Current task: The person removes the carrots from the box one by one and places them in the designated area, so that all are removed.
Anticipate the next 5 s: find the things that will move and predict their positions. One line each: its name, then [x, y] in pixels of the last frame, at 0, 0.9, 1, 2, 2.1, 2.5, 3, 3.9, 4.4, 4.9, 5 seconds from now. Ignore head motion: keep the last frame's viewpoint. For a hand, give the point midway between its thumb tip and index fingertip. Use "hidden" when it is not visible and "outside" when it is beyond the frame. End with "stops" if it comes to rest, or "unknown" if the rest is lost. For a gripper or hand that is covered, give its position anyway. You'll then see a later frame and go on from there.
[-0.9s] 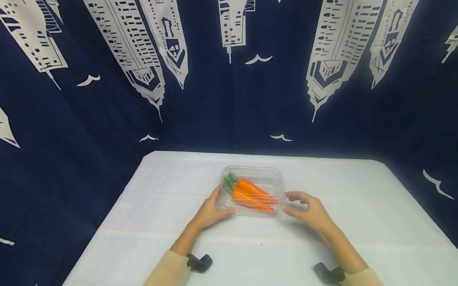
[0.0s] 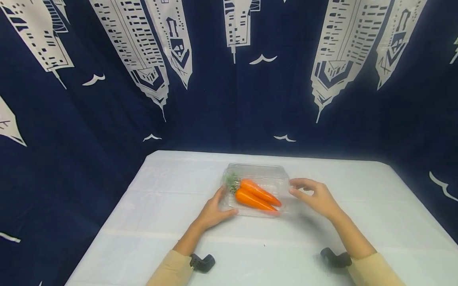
clear plastic clamshell box lid: [258, 180] [257, 161] [257, 159] [257, 148] stops
right hand: [296, 187] [295, 162] [295, 159] [289, 145] [288, 146] [286, 149] [285, 154] [287, 158] [270, 169] [259, 179] [258, 180]

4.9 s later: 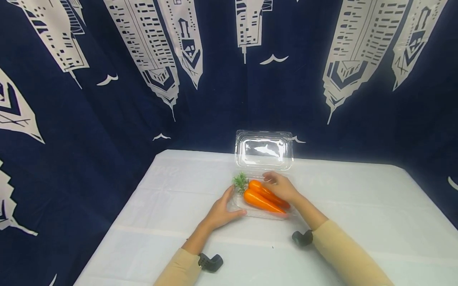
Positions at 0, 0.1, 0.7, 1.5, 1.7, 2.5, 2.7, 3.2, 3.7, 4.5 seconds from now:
orange carrot with green top: [264, 191] [264, 191] [260, 189] [261, 188] [261, 187] [265, 180] [265, 180] [266, 178] [270, 174] [289, 171]
right hand: [268, 180] [267, 181] [265, 186] [265, 187] [264, 186] [266, 180] [267, 178] [268, 176] [272, 170] [292, 164]

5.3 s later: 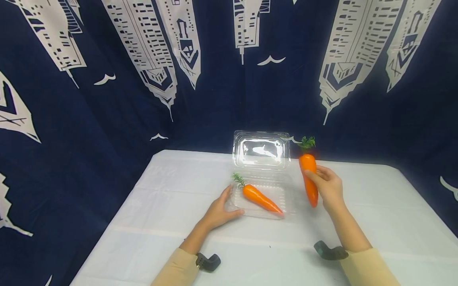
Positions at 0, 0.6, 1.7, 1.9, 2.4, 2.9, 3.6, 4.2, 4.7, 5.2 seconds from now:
orange carrot with green top: [310, 176] [318, 183] [315, 195] [315, 196] [315, 198] [315, 198] [314, 200] [311, 201] stops
right hand: [315, 169] [326, 176] [323, 190] [323, 191] [322, 192] [322, 192] [329, 187] [304, 174] [283, 176] [268, 185]

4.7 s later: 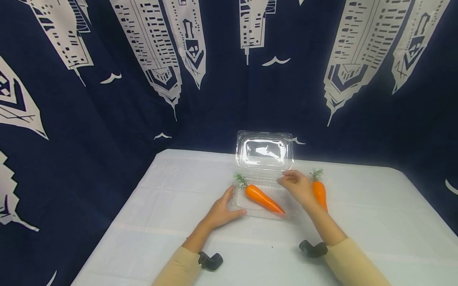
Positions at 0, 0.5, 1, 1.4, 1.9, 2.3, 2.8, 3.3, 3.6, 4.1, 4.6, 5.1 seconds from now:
orange carrot with green top: [262, 199] [262, 199] [260, 197] [260, 196] [260, 197] [261, 193] [269, 183] [279, 179] [288, 178] [300, 180] [313, 183] [325, 185]
right hand: [286, 176] [271, 185] [265, 191] [262, 196] [263, 198] [264, 191] [271, 179] [282, 173] [291, 172] [305, 173] [318, 175] [331, 179]

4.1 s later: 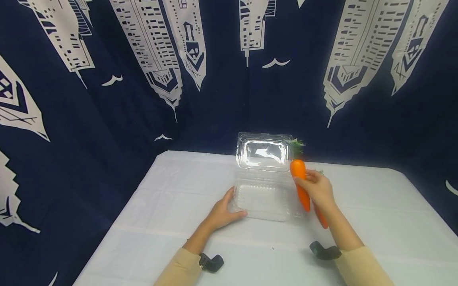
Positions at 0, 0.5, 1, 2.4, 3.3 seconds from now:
orange carrot with green top: [301, 181] [313, 184] [326, 186] [355, 199] [354, 203]
right hand: [305, 174] [318, 176] [332, 180] [362, 194] [361, 199]

